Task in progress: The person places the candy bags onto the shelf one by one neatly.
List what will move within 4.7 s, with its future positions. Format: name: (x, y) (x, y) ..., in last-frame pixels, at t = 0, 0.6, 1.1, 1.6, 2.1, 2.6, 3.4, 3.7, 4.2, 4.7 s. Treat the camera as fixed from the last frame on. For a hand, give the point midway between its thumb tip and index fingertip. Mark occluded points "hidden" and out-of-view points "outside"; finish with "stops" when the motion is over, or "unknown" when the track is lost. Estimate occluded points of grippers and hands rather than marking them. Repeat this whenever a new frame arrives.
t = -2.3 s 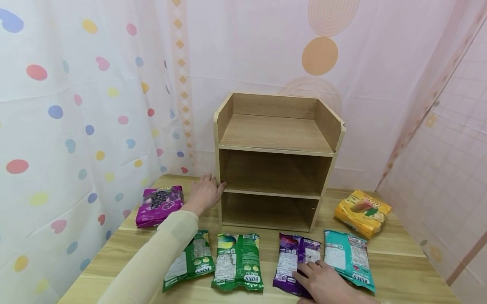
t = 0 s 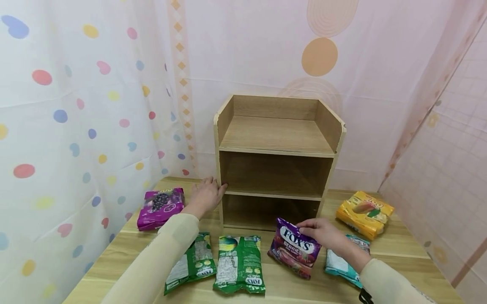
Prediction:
purple Fox's berries candy bag: (294, 248) (293, 245) (290, 249) (291, 251) (291, 251) (291, 251) (289, 245) (286, 243) (284, 239) (284, 230)
right hand: (286, 227) (290, 220) (289, 225) (296, 229) (299, 256) (295, 257) (292, 241) (289, 239) (288, 234) (290, 226)

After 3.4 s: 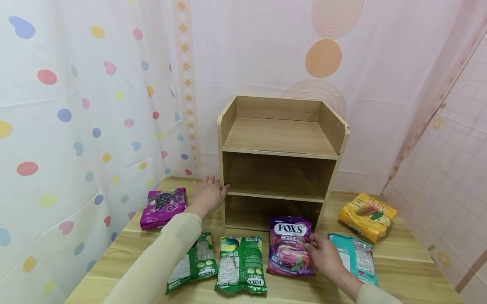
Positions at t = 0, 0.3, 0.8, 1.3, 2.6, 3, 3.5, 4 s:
purple Fox's berries candy bag: (291, 247) (288, 245) (286, 240) (286, 231) (291, 209) (294, 202) (296, 196) (298, 185)
right hand: (294, 242) (292, 240) (290, 236) (293, 228) (297, 207) (300, 202) (302, 196) (304, 185)

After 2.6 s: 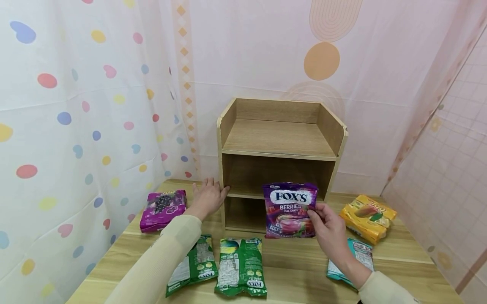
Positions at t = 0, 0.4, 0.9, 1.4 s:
purple Fox's berries candy bag: (291, 210) (293, 204) (296, 197) (297, 187)
right hand: (296, 209) (299, 203) (301, 197) (303, 187)

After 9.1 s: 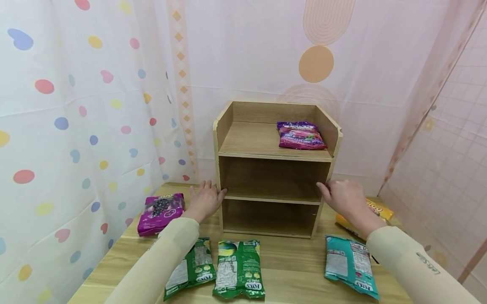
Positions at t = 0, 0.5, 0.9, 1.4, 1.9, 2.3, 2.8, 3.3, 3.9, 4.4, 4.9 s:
green Fox's candy bag: (239, 269) (239, 269) (239, 269) (239, 269) (239, 269) (239, 269) (239, 269) (247, 261) (239, 250) (241, 257) (250, 264)
right hand: (313, 190) (312, 195) (308, 201) stops

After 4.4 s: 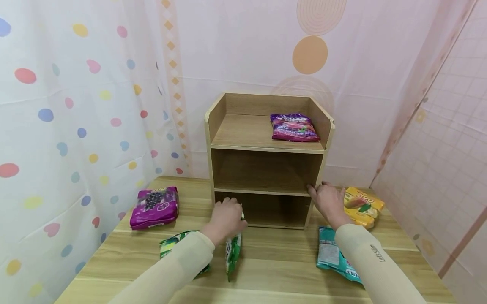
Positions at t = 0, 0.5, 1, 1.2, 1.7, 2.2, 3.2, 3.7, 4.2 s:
green Fox's candy bag: (234, 249) (243, 255) (242, 255) (242, 254) (252, 260) (254, 257) stops
left hand: (232, 222) (233, 226) (221, 241) (223, 242) (242, 245) (249, 262) (234, 239) (229, 238) (231, 244)

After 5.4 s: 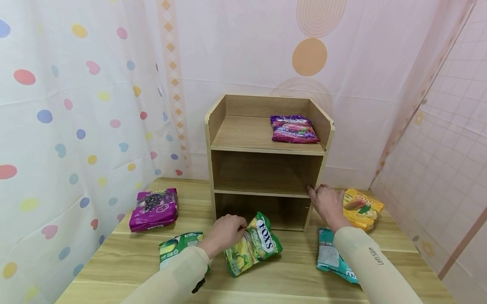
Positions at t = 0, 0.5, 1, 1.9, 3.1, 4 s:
green Fox's candy bag: (253, 245) (258, 224) (257, 203) (250, 168) (245, 136) (242, 137)
left hand: (235, 230) (235, 213) (231, 197) (221, 164) (221, 127) (233, 146)

